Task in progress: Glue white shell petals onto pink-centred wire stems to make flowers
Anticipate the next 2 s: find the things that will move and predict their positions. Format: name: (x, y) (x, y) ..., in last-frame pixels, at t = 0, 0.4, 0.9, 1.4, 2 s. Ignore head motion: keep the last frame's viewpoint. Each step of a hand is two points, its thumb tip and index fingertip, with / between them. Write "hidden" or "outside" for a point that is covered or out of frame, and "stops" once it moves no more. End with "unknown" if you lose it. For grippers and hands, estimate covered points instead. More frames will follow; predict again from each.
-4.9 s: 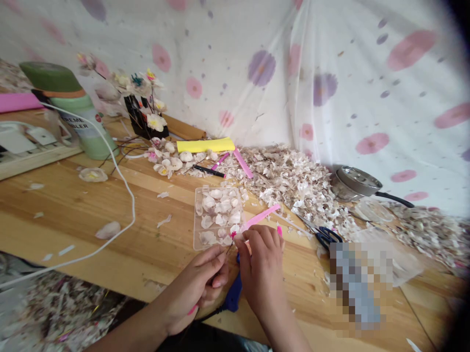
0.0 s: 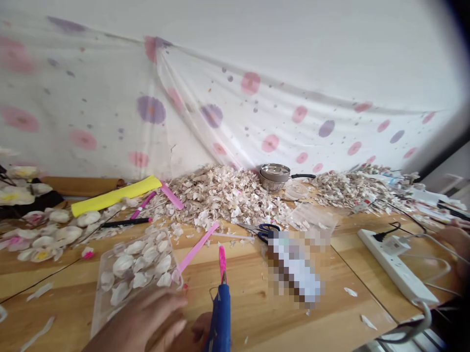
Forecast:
blue hot glue gun: hidden hidden hidden (211, 319) (188, 331)
translucent glue stick: (234, 236) (243, 238) (213, 248) (150, 268) outside
left hand: (181, 301)/(191, 295) (238, 238)/(238, 229) unknown

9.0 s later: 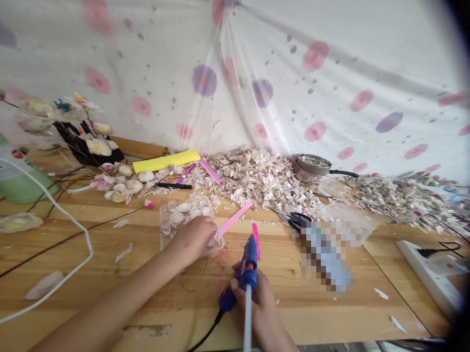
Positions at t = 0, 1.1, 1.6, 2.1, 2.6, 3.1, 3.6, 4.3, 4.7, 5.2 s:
wire stem with pink centre: (81, 233) (81, 233) (81, 233) (81, 233) (81, 233) (81, 233) (81, 233) (70, 236) (67, 231) (113, 201)
blue hot glue gun: (247, 266) (231, 263) (227, 267) (218, 279) stops
translucent glue stick: (248, 319) (179, 287) (192, 271) (199, 263) stops
dark pink paper strip: (256, 241) (256, 241) (256, 241) (257, 227) (266, 228) (266, 228) (265, 234) stops
white shell petal: hidden hidden hidden hidden hidden hidden (211, 239) hidden hidden (129, 192)
right hand: (230, 279)/(232, 275) (225, 277)/(233, 278) (219, 298)/(232, 276) (253, 245)/(248, 240) (260, 236)/(258, 233) (260, 234)/(256, 232) (214, 237)/(216, 244) (228, 236)/(224, 240) (211, 251)/(207, 248) (213, 246)/(206, 256)

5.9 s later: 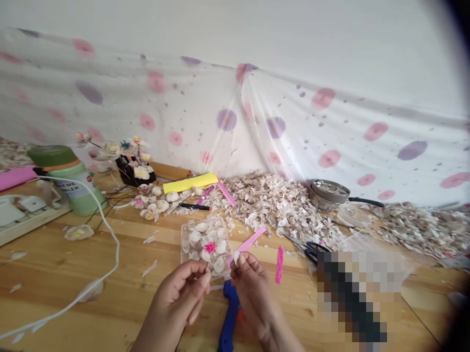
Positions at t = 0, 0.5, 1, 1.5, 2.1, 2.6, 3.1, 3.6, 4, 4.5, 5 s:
wire stem with pink centre: (206, 269) (212, 269) (211, 269) (209, 275) (212, 277) (207, 278) (206, 281) (207, 278) (214, 280) (210, 283) (218, 295)
white shell petal: (237, 257) (221, 270) (216, 277) (216, 279) (229, 270) (221, 279) (222, 278) (221, 283) (217, 286) (215, 284) (220, 307)
left hand: (210, 269)/(210, 277) (221, 272)/(219, 277) (216, 276)/(215, 286) (217, 282)/(215, 291) (218, 278)/(224, 289) (217, 277)/(215, 287) (219, 283)/(213, 291) (212, 274)/(213, 281) (218, 282)/(218, 293) (215, 287)/(213, 298) (219, 302)/(218, 316)
right hand: (240, 254)/(236, 264) (226, 269)/(222, 272) (212, 280)/(216, 281) (211, 283)/(216, 286) (231, 268)/(231, 273) (217, 282)/(222, 287) (221, 279)/(225, 283) (223, 283)/(225, 289) (219, 284)/(220, 291) (212, 286)/(216, 292) (238, 241)/(227, 260)

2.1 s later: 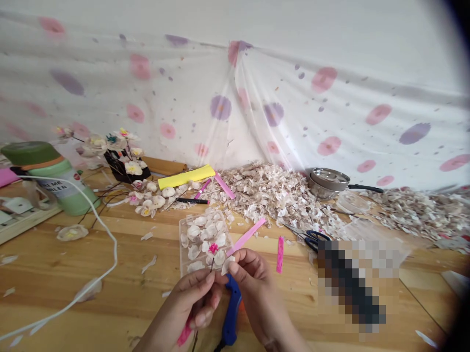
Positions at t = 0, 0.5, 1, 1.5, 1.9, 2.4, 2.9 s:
wire stem with pink centre: (210, 273) (205, 274) (204, 277) (205, 274) (213, 276) (208, 279) (217, 291)
white shell petal: (228, 265) (220, 275) (221, 273) (220, 278) (216, 281) (214, 280) (220, 302)
left hand: (216, 274)/(223, 284) (216, 272)/(215, 282) (217, 279)/(213, 286) (210, 270)/(212, 276) (216, 278)/(218, 287) (214, 283)/(213, 293) (219, 298)/(219, 311)
right hand: (230, 263)/(230, 267) (216, 278)/(221, 282) (220, 274)/(225, 278) (222, 278)/(225, 284) (218, 280)/(219, 286) (211, 282)/(216, 287) (236, 235)/(226, 255)

